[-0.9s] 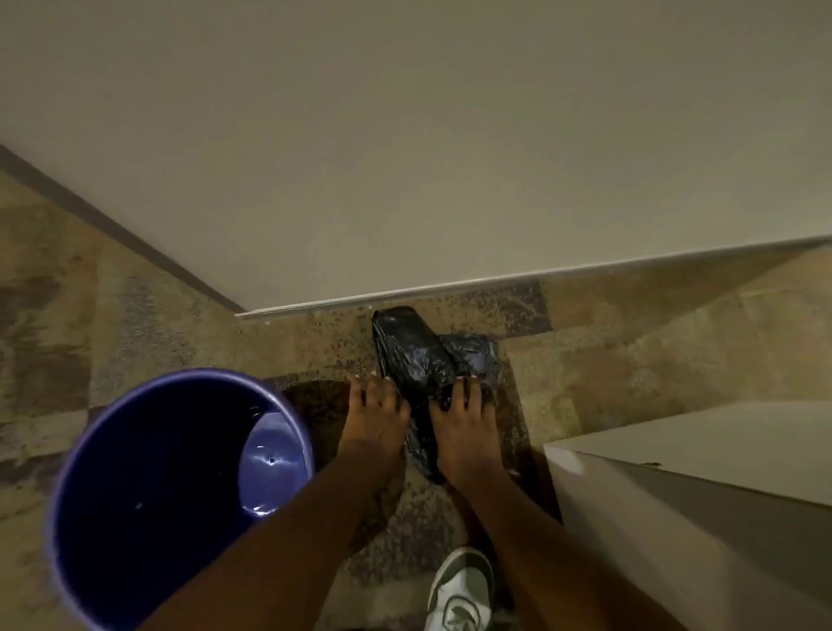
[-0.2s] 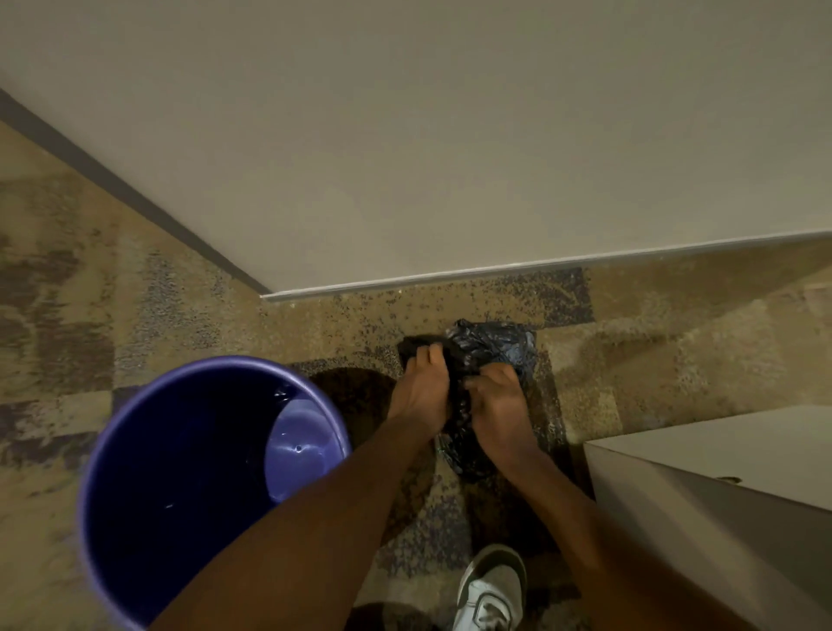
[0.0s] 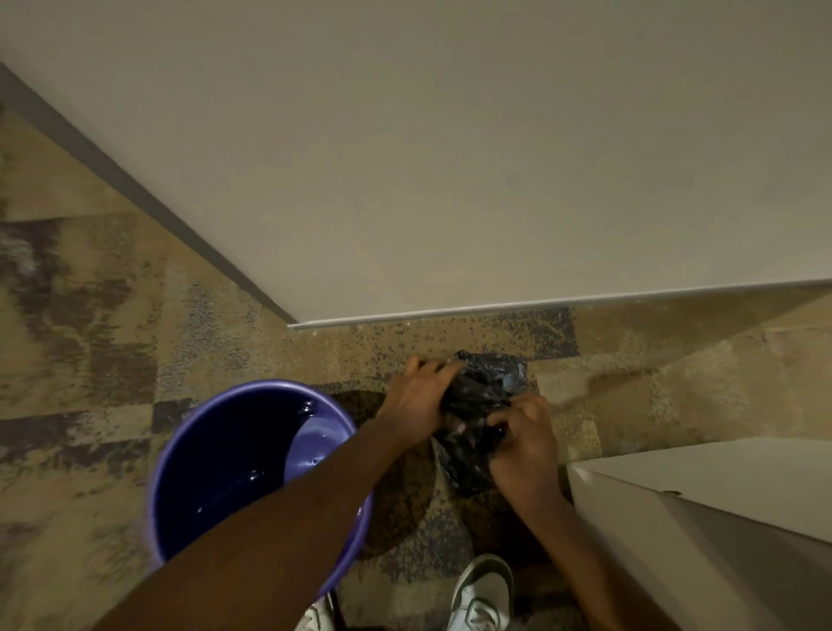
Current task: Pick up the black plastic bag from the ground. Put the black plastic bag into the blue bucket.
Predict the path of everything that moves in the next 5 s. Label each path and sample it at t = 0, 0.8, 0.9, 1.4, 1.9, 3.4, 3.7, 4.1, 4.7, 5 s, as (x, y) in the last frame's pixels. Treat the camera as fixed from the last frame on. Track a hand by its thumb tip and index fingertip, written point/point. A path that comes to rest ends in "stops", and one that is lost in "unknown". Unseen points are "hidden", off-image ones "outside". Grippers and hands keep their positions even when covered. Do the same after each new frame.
black plastic bag: (468, 419) (262, 548) (208, 556) outside (148, 590) (298, 467) (288, 473) (286, 469) (277, 484) (273, 494)
left hand: (455, 418)/(461, 359) (272, 433)/(288, 446) (188, 420)/(186, 463) (76, 515)/(25, 496) (24, 546)/outside (204, 381)/(181, 403) (169, 387)/(127, 417) (270, 458)/(230, 512) (193, 590)/(200, 563) (170, 608)/(190, 586)
right hand: (495, 433)/(494, 417) (315, 401)/(310, 366) (277, 382)/(301, 342) outside (329, 455)/(320, 448) (322, 372)/(334, 380) (315, 370)/(342, 394) (371, 482)/(402, 496) (402, 547)/(397, 540) (385, 567)/(380, 560)

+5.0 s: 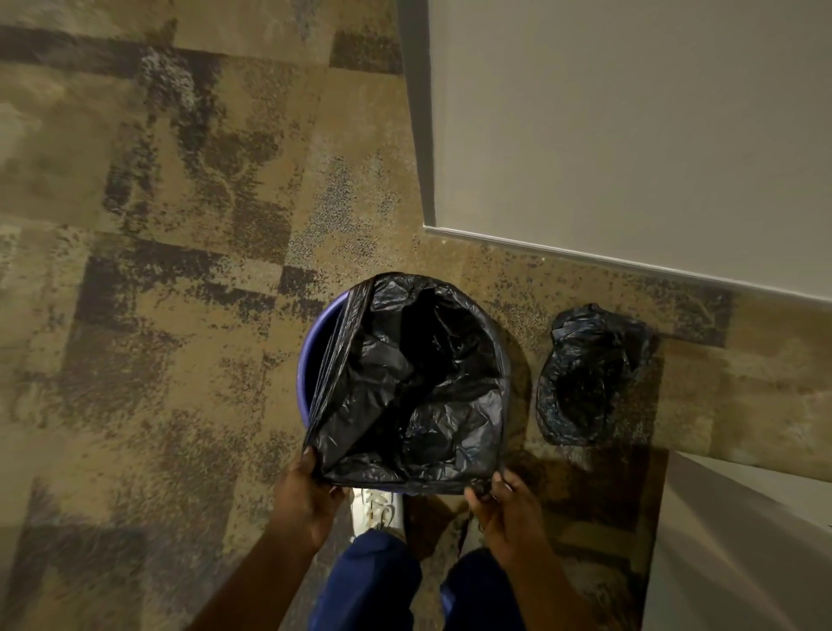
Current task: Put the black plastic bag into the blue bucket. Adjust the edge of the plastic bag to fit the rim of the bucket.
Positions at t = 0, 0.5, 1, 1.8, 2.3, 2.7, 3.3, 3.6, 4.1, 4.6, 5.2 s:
black plastic bag: (410, 388) (406, 383) (402, 381) (398, 385) (382, 387) (392, 388) (391, 390) (410, 380) (414, 380) (408, 386) (407, 386)
left hand: (313, 449)/(331, 438) (297, 415)/(313, 439) (269, 362)/(291, 375) (304, 342)/(296, 366) (281, 337)/(290, 347) (351, 330)/(330, 292) (346, 295)/(325, 307) (315, 326)/(299, 331) (310, 331)/(306, 347) (329, 390)/(290, 369) (358, 402)/(319, 364)
right hand: (493, 483)/(489, 475) (454, 470)/(454, 456) (527, 394)/(523, 389) (360, 259)/(349, 264) (367, 297)/(371, 264) (394, 309)/(390, 270) (382, 296)/(394, 280) (410, 398)/(407, 394) (378, 360)/(374, 357) (445, 447)/(476, 404) (444, 410)/(492, 373)

